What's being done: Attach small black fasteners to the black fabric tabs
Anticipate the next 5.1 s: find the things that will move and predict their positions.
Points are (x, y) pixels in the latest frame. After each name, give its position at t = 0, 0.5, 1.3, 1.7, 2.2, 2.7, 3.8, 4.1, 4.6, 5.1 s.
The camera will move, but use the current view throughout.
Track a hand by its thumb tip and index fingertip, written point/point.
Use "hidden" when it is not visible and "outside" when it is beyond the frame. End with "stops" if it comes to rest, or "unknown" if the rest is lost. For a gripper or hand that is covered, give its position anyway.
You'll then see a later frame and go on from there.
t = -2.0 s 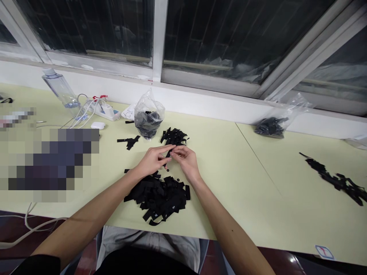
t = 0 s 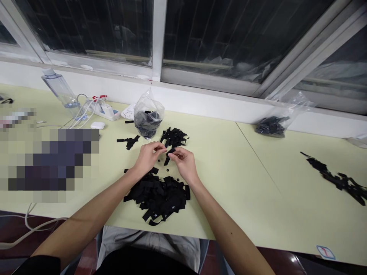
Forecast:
left hand: (166, 150)/(166, 152) (169, 150)/(169, 151) (169, 152)/(171, 151) (170, 152)/(171, 150) (170, 152)/(171, 150) (171, 151)/(171, 149) (172, 156)/(173, 153) stops
right hand: (169, 154)/(171, 154) (172, 153)/(172, 152) (173, 153)/(171, 153) (173, 152)/(172, 152) (174, 153)/(173, 152) (174, 151)/(174, 153) (174, 153)/(174, 156) (173, 152)/(175, 156) (174, 149)/(174, 154) (180, 146)/(179, 149)

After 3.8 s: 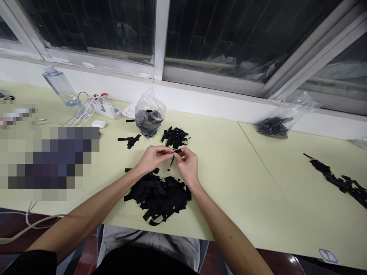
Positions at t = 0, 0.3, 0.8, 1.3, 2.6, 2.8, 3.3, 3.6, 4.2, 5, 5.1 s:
black fabric tab: hidden hidden hidden hidden hidden hidden hidden hidden (173, 170) (177, 154) (177, 151)
left hand: (174, 156)/(174, 153) (175, 155)/(173, 151) (172, 152)/(172, 149) (173, 154)/(173, 155) (165, 162)/(164, 161) (167, 166)/(166, 165) (170, 159)/(172, 162) (170, 162)/(175, 148) (161, 216)/(175, 190) (179, 159)/(177, 152) (179, 159)/(178, 154)
right hand: (175, 153)/(175, 156) (174, 152)/(177, 156) (176, 149)/(175, 154) (182, 146)/(180, 149) (170, 167)/(168, 168) (170, 176)/(165, 175) (170, 179)/(168, 179) (173, 185)/(167, 177) (177, 166)/(176, 167) (183, 150)/(183, 152) (183, 149)/(183, 151)

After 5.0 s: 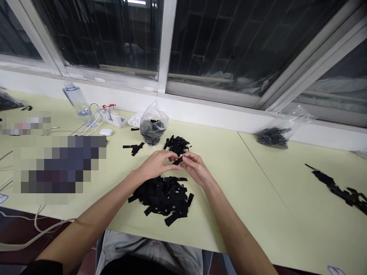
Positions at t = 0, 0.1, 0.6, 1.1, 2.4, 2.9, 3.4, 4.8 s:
black fabric tab: (178, 161) (179, 159) (175, 158) (173, 162) (173, 157) (174, 159) (174, 162) (170, 166)
left hand: (180, 166)/(179, 160) (181, 166)/(179, 162) (170, 159)/(174, 159) (170, 162)/(171, 163) (171, 159)/(173, 159) (171, 159)/(174, 158) (171, 159)/(175, 158) (170, 161)/(171, 163)
right hand: (185, 158)/(184, 160) (185, 157)/(184, 159) (180, 158)/(180, 159) (173, 164)/(171, 164) (175, 160)/(172, 159) (179, 159)/(172, 157) (177, 161)/(172, 159) (176, 164)/(172, 162)

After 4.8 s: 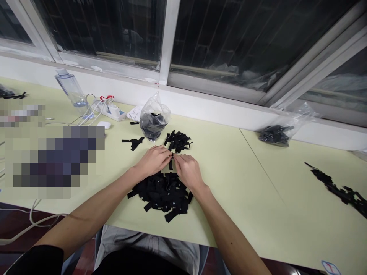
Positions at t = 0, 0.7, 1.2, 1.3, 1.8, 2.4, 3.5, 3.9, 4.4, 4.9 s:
black fabric tab: (171, 162) (172, 161) (173, 162) (173, 162) (173, 164) (171, 162) (175, 160) (178, 160) (178, 159) (177, 156)
left hand: (171, 157)/(171, 159) (171, 157)/(173, 158) (170, 158)/(169, 164) (170, 158)/(169, 165) (170, 159)/(169, 165) (174, 154)/(173, 161) (175, 164)/(172, 166) (169, 161)/(177, 162) (173, 161)/(177, 160) (174, 158)/(181, 155)
right hand: (177, 159)/(173, 158) (175, 159)/(171, 157) (180, 166)/(171, 156) (179, 166)/(171, 157) (176, 162)/(171, 159) (175, 158)/(173, 161) (181, 162)/(181, 168) (183, 160)/(183, 165) (183, 161)/(181, 163) (188, 159)/(179, 156)

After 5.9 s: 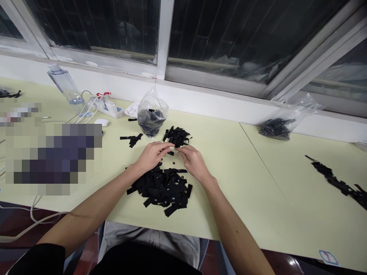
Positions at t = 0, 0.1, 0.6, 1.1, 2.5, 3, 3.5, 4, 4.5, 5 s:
black fabric tab: (173, 152) (173, 151) (174, 151) (171, 149) (174, 151) (174, 151) (176, 151) (184, 148) stops
left hand: (171, 149)/(175, 147) (171, 149)/(175, 147) (171, 150)/(175, 149) (169, 151)/(173, 147) (175, 157)/(179, 147) (175, 156)/(180, 147) (174, 153)/(178, 142) (176, 165)/(175, 164) (178, 167)/(177, 165) (175, 165)/(173, 162)
right hand: (181, 152)/(174, 151) (179, 151)/(174, 150) (179, 151)/(177, 153) (175, 153)/(171, 151) (178, 151)/(179, 152) (177, 152)/(177, 153) (180, 150)/(180, 148) (187, 148)/(186, 145) stops

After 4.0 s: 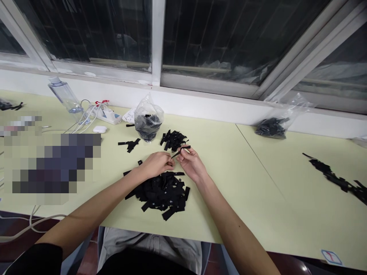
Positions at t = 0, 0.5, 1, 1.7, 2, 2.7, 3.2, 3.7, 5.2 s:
black fabric tab: (180, 151) (179, 151) (179, 151) (172, 156) (170, 156) (172, 154) (173, 154) (172, 155) (177, 137)
left hand: (174, 168)/(173, 167) (175, 170)/(174, 168) (173, 168)/(170, 165) (170, 153)/(169, 153) (170, 152)/(170, 154) (171, 152)/(173, 152) (172, 153)/(173, 152) (172, 154)/(173, 153) (167, 151)/(169, 150)
right hand: (182, 151)/(182, 148) (182, 151)/(182, 149) (182, 151)/(182, 148) (174, 154)/(175, 153) (173, 155)/(172, 154) (177, 154)/(173, 153) (176, 154)/(173, 153) (174, 154)/(174, 154) (181, 135)/(179, 137)

